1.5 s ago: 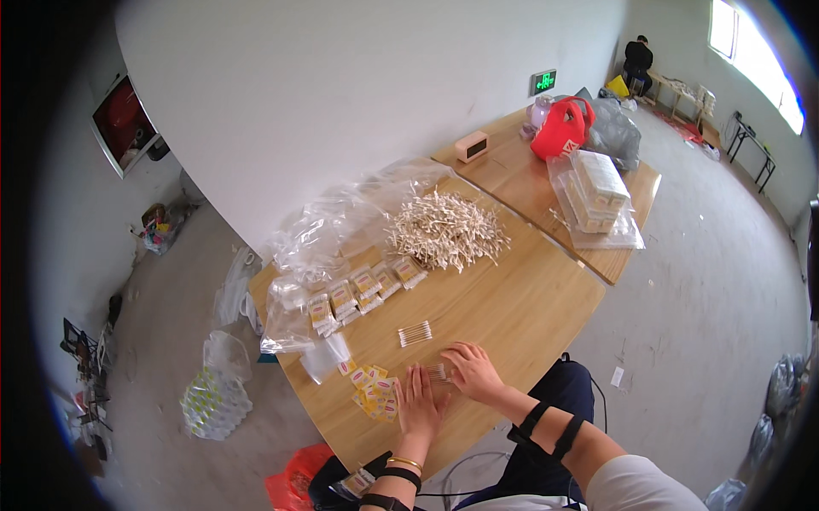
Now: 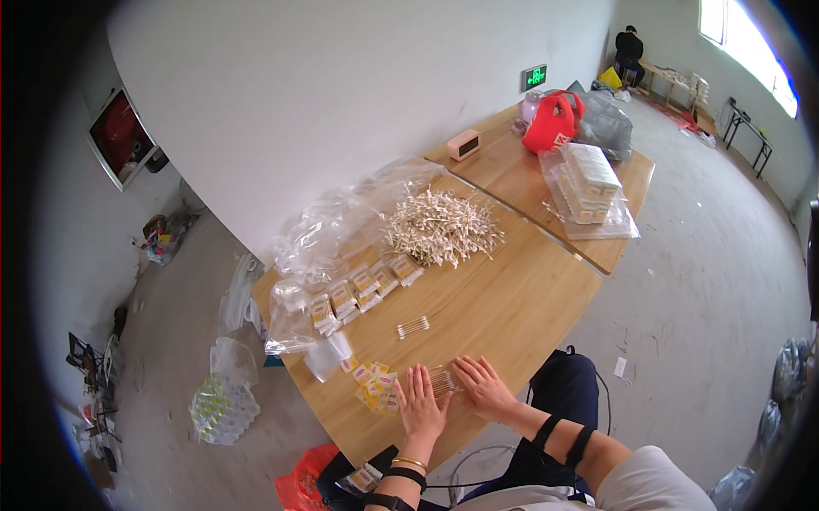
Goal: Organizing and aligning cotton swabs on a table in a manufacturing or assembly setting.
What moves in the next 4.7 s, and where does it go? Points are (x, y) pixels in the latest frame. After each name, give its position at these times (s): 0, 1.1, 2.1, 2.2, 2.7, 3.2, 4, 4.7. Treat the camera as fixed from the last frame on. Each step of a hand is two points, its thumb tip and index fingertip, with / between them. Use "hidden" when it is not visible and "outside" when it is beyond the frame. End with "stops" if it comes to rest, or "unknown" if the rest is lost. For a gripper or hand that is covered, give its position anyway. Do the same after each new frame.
batch of cotton swabs: (439, 382) (447, 381) (430, 390) (433, 390) (437, 385) (436, 389) (440, 397) (429, 396)
left hand: (452, 392)/(423, 367) (464, 401)/(437, 372) (446, 408)/(414, 384) (445, 409)/(412, 385) (447, 401)/(412, 378) (450, 403)/(419, 378) (457, 411)/(427, 385) (446, 407)/(409, 387)
right hand: (462, 394)/(455, 364) (459, 410)/(460, 369) (441, 415)/(438, 375) (441, 413)/(439, 373) (446, 406)/(451, 365) (440, 408)/(437, 372) (447, 409)/(445, 374) (438, 411)/(433, 377)

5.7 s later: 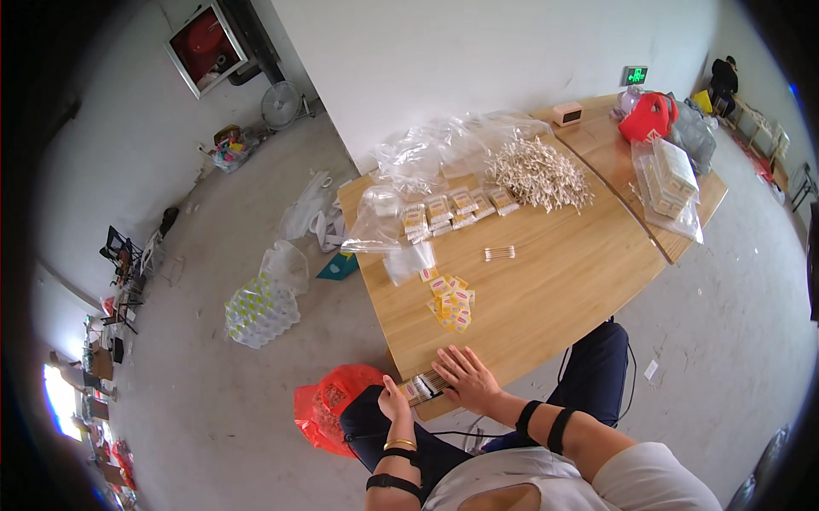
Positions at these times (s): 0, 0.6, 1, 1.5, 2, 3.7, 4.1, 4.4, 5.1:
small row of cotton swabs: (499, 253) (499, 253) (499, 253) (499, 253) (499, 253) (512, 326) (508, 317) (518, 313) (515, 312)
few loose cotton swabs: hidden hidden hidden hidden hidden (515, 261) (517, 307) (525, 306) hidden
left hand: (384, 373)/(398, 391) (380, 377)/(399, 391) (382, 378)/(392, 391) (371, 373)/(368, 374) (491, 320)/(478, 291) (517, 357)/(505, 325) (519, 355)/(503, 320) (523, 338)/(508, 301) (526, 334)/(506, 299)
right hand: (442, 392)/(433, 362) (427, 406)/(426, 364) (425, 411)/(422, 369) (490, 342)/(485, 318) (544, 252)/(546, 246) (518, 270)/(523, 257) (526, 305)/(522, 294) (534, 298)/(530, 290) (547, 292)/(543, 283)

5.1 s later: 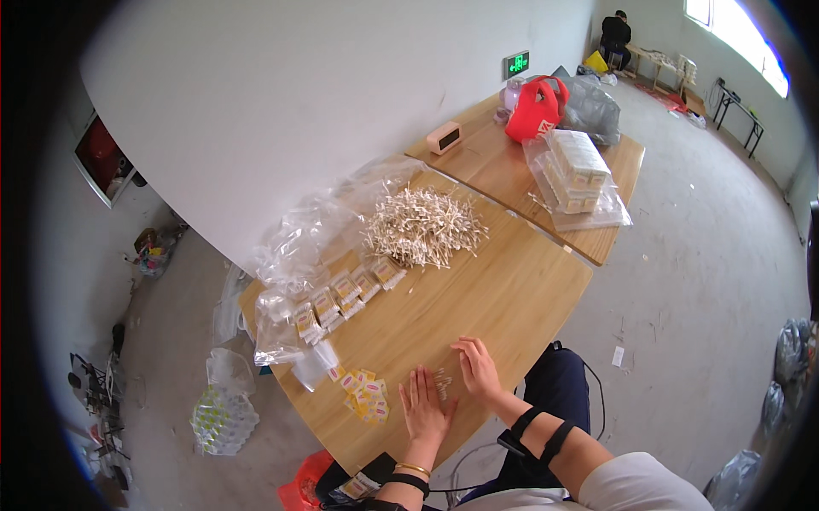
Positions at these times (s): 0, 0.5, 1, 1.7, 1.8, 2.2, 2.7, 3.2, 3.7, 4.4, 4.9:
small row of cotton swabs: (435, 385) (433, 387) (431, 389) (429, 387) (430, 387) (426, 391) (419, 394) (389, 453) (377, 472) hidden hidden
clear swab packet with yellow label: (358, 485) (358, 485) (358, 485) (358, 485) (358, 485) (358, 485) (358, 485) (365, 479) (377, 472) stops
left hand: (458, 397)/(425, 370) (446, 399)/(416, 373) (457, 401)/(426, 372) (456, 399)/(426, 371) (452, 404)/(422, 374) (434, 404)/(398, 380) (429, 400)/(398, 376) (330, 486)/(328, 481) (340, 470)/(365, 474) (342, 472)/(360, 480) (362, 473)/(364, 470)
right hand: (463, 354)/(456, 346) (423, 376)/(415, 366) (469, 354)/(462, 344) (463, 357)/(458, 345) (458, 366)/(453, 351) (434, 411)/(440, 367) (426, 411)/(429, 372) (404, 462)/(389, 431) (395, 476)/(374, 452) (393, 491)/(371, 457) (390, 466)/(372, 454)

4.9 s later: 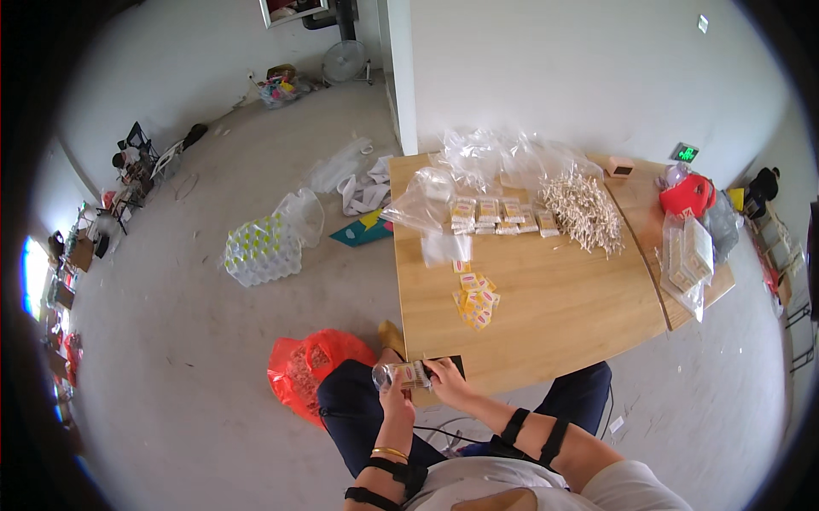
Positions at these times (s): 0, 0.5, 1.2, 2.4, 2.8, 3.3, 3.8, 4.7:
clear swab packet with yellow label: (404, 374) (388, 379) (364, 369) (469, 387) (482, 388) (502, 381) stops
left hand: (394, 370)/(394, 369) (399, 369)/(393, 369) (373, 366)/(369, 362) (478, 388)/(473, 373) (480, 374)/(475, 363) (499, 373)/(492, 365) (494, 365)/(491, 359) (497, 366)/(493, 361)
right hand: (431, 377)/(423, 357) (408, 383)/(398, 369) (385, 376)/(382, 375) (491, 378)/(489, 370) (507, 375)/(504, 368) (520, 362)/(514, 354) stops

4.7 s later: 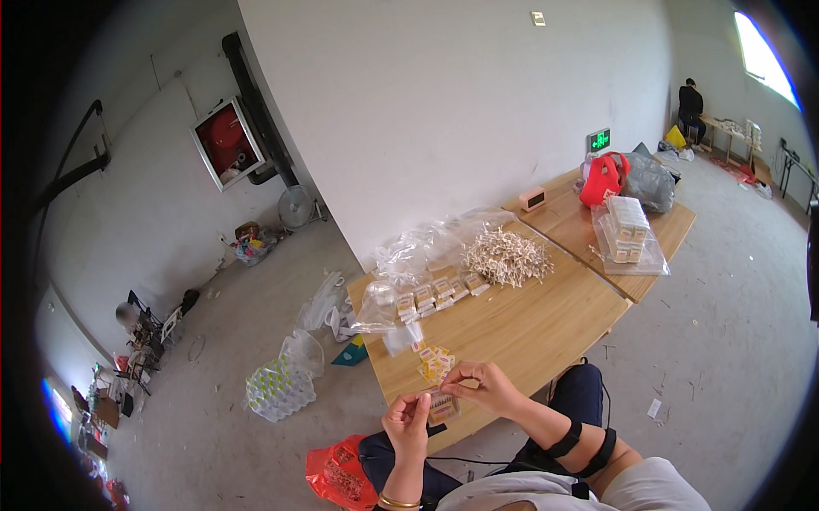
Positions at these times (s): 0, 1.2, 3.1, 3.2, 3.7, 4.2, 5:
clear swab packet with yellow label: (440, 405) (460, 403) (459, 280) stops
empty small clear bag: hidden hidden hidden hidden (396, 344) (424, 369) (425, 393)
left hand: (427, 397)/(425, 395) (458, 401)/(449, 406) (416, 367)/(408, 359) (414, 363)/(406, 353) (402, 353)/(399, 352) (422, 373)/(415, 366) (432, 397)/(423, 402)
right hand: (446, 390)/(445, 387) (466, 393)/(475, 396) (471, 288)/(475, 284) (470, 288)/(474, 283) (469, 327)/(469, 327) (436, 368)/(434, 368) (430, 395)/(433, 391)

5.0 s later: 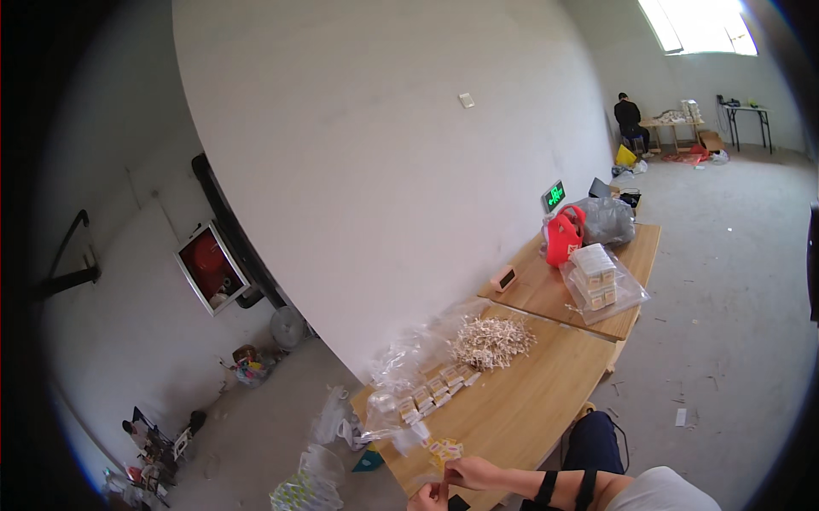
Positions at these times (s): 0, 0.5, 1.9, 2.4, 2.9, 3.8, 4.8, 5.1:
empty small clear bag: (439, 480) (436, 474) (423, 509) outside outside hidden hidden hidden
left hand: (445, 482)/(439, 488) (435, 480)/(434, 482) outside/(416, 498) outside outside (475, 493)/(451, 479) (491, 466)/(479, 448) (490, 466)/(479, 449)
right hand: (444, 481)/(447, 478) (438, 482)/(445, 476) (436, 509)/(441, 508) (459, 497)/(464, 501) (469, 492)/(474, 496) (490, 468)/(493, 472) (485, 365)/(504, 353) (490, 362)/(505, 359)

